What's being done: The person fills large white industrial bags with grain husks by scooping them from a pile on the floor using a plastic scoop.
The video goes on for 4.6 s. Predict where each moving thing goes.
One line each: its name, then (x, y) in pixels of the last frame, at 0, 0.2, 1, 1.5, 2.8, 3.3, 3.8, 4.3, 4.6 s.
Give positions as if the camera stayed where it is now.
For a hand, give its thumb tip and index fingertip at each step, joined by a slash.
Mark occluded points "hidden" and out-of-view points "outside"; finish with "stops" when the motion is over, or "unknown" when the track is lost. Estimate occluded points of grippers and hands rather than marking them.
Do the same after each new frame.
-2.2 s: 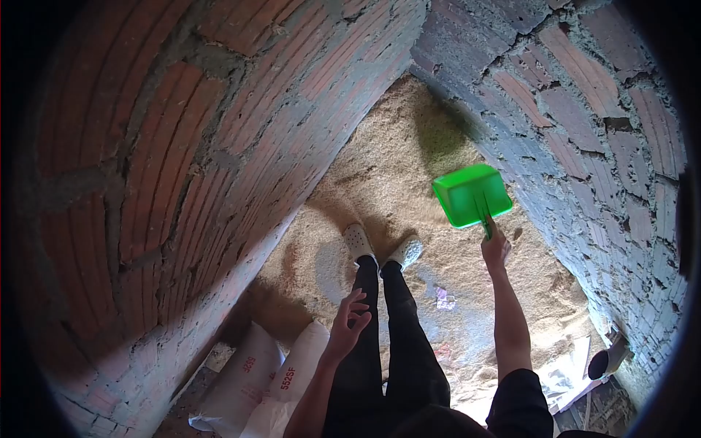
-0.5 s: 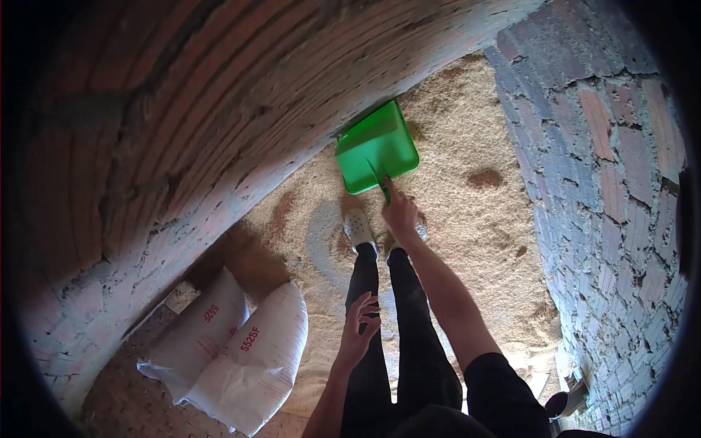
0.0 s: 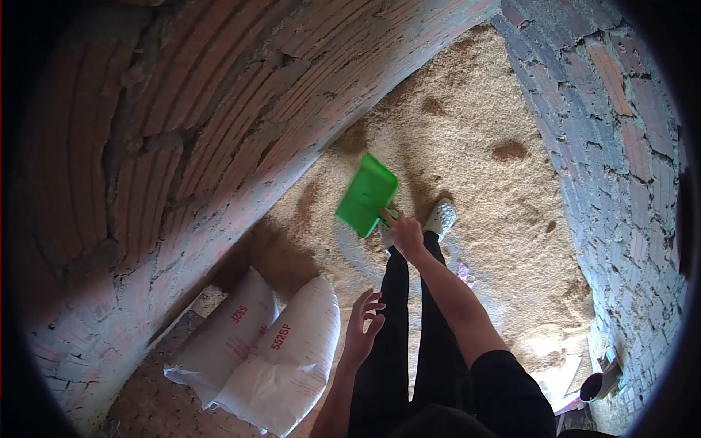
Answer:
green plastic scoop: (367, 196) (387, 160) (362, 186) (471, 102) (516, 105) (535, 153) (515, 101) (551, 157) (525, 97)
right hand: (396, 227)/(384, 208) (414, 209)/(408, 187) (395, 227)/(386, 207) (511, 153)/(512, 125) (526, 161)/(532, 131) (522, 197)/(545, 174) (509, 146)/(520, 125) (538, 191)/(549, 179) (513, 131)/(527, 118)

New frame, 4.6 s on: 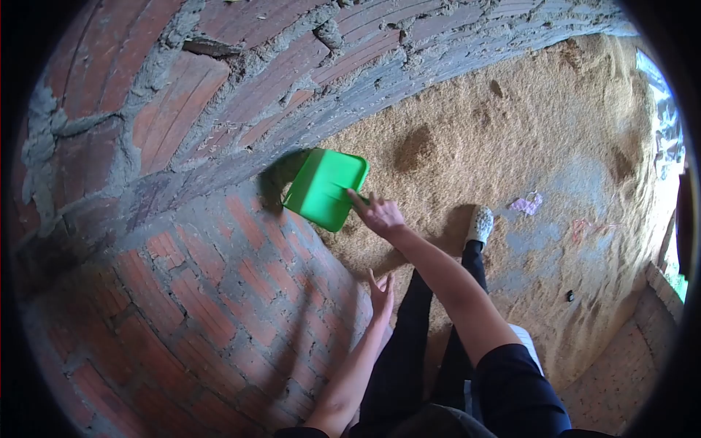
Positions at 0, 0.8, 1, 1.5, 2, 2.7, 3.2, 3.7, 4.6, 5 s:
green plastic scoop: (326, 189) (385, 178) (382, 188) (463, 169) (454, 138) (508, 106) (464, 115) (451, 116) (487, 119) (370, 165)
left hand: (392, 274)/(368, 270) (393, 280)/(395, 285) (395, 280)/(394, 279) (604, 381)/(607, 380) (645, 272)/(633, 276) (647, 210)/(640, 218) (636, 219)/(630, 225) (627, 225)/(619, 228) (637, 243)/(627, 245) (552, 301)/(559, 287)
right hand: (360, 209)/(348, 189) (409, 208)/(413, 188) (402, 219)/(408, 201) (474, 206)/(482, 193) (470, 172)/(475, 154) (519, 129)/(523, 120) (481, 141)/(483, 126) (470, 143)/(473, 126) (506, 145)/(508, 131) (405, 185)/(403, 164)

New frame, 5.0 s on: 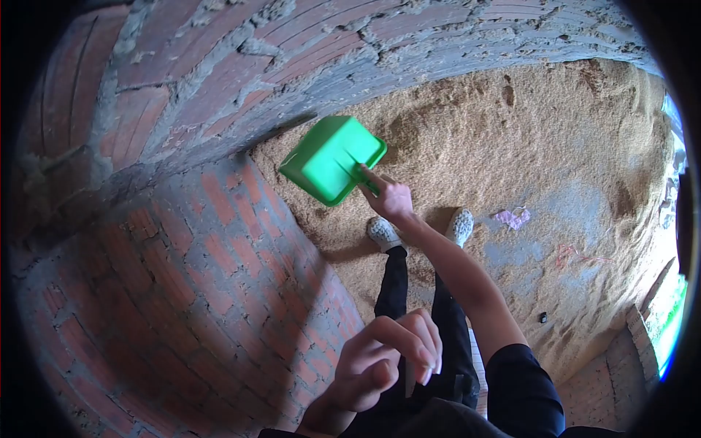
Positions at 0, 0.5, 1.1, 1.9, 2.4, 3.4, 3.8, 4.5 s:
green plastic scoop: (333, 160) (418, 125) (300, 171) (341, 158) (418, 161) (335, 211) (419, 178) (324, 172)
left hand: (382, 376)/(421, 360) (316, 363)/(338, 366) (316, 346)/(334, 344) (313, 338)/(331, 333) (307, 342)/(330, 335) (246, 320)/(276, 314) (239, 328)/(267, 321) (257, 314)/(279, 312)
right hand: (365, 185)/(367, 163) (429, 151)/(439, 138) (322, 194)/(321, 174) (359, 177)/(361, 161) (441, 184)/(436, 165) (373, 234)/(358, 218) (431, 196)/(429, 182) (349, 198)/(346, 181)

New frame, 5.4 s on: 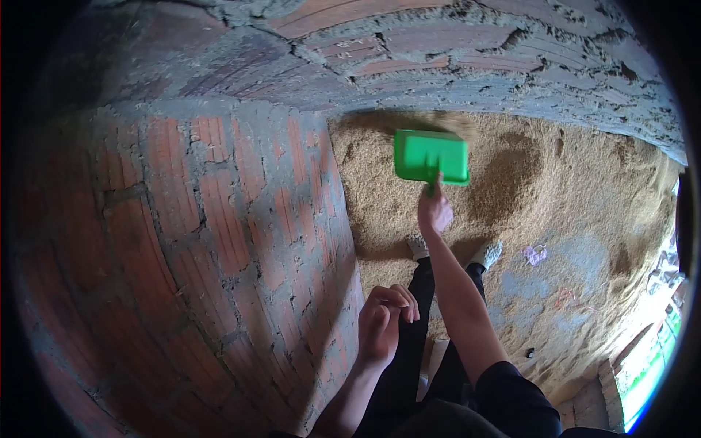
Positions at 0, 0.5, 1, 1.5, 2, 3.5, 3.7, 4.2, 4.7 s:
green plastic scoop: (432, 158) (407, 153) (545, 168) (513, 157) (597, 167) (503, 198) (506, 197) (527, 286) (496, 436)
left hand: (381, 310)/(404, 303) (365, 310)/(393, 305) (431, 312)/(452, 308) (531, 294)/(539, 295) (564, 301)/(569, 297) (468, 372)/(470, 366) (471, 375)/(472, 369) (486, 426)/(489, 420) outside
right hand: (426, 184)/(439, 174) (427, 183)/(435, 164) (546, 195)/(555, 182) (525, 182)/(522, 164) (604, 197)/(602, 197) (502, 205)/(501, 201) (509, 209)/(506, 201) (537, 302)/(528, 296) (527, 428)/(516, 426)

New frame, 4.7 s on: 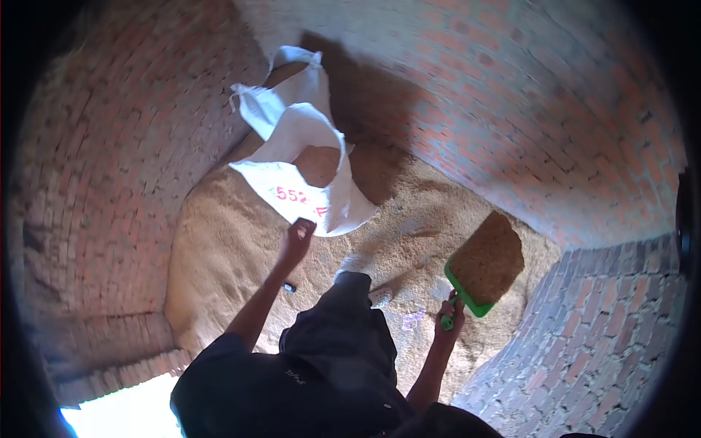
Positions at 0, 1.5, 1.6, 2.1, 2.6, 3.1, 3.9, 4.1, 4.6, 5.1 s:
green plastic scoop: (480, 272) (320, 134) (336, 140) (457, 271) (483, 329) (471, 330) (440, 323) (436, 327) (436, 314) (438, 282)
left hand: (313, 226)/(312, 224) (276, 185)/(277, 181) (287, 168)/(285, 155) (476, 235)/(484, 222) (508, 315)/(512, 305) (491, 337)/(495, 331) (461, 325)/(464, 316) (459, 323)/(461, 320) (471, 299)/(476, 296) (423, 275)/(428, 266)
right hand: (462, 301)/(461, 290) (342, 178)/(346, 158) (350, 192)/(363, 175) (442, 327)/(453, 313) (459, 364)/(461, 357) (484, 345)/(490, 341) (455, 334)/(456, 336) (451, 334)/(450, 339) (436, 328)/(434, 328) (433, 295)/(431, 294)

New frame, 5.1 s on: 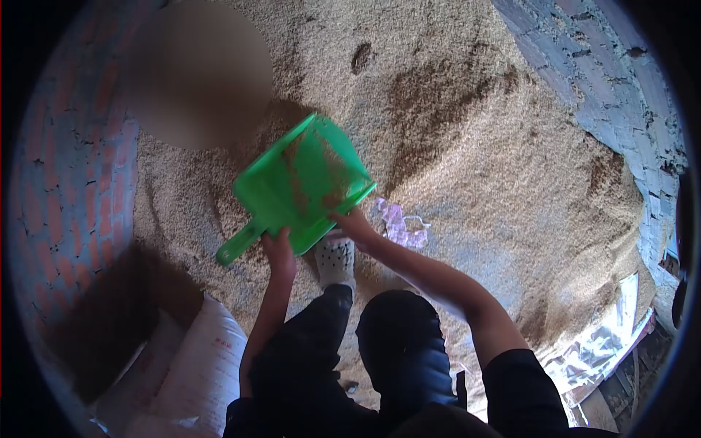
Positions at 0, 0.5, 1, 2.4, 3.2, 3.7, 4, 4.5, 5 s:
green plastic scoop: (303, 184) (193, 202) (232, 143) (328, 140) (292, 252) hidden hidden outside hidden
left hand: (288, 227)/(268, 213) (180, 234)/(174, 225) (217, 155)/(216, 143) (336, 166)/(329, 155) (300, 331)/(270, 287) unknown
right hand: (332, 204)/(334, 200) (540, 132)/(542, 139) (490, 101)/(496, 103) (432, 126)/(440, 129) (579, 191)/(571, 179) (567, 339)/(560, 337) (480, 413)/(484, 388) outside (413, 406)/(429, 382)

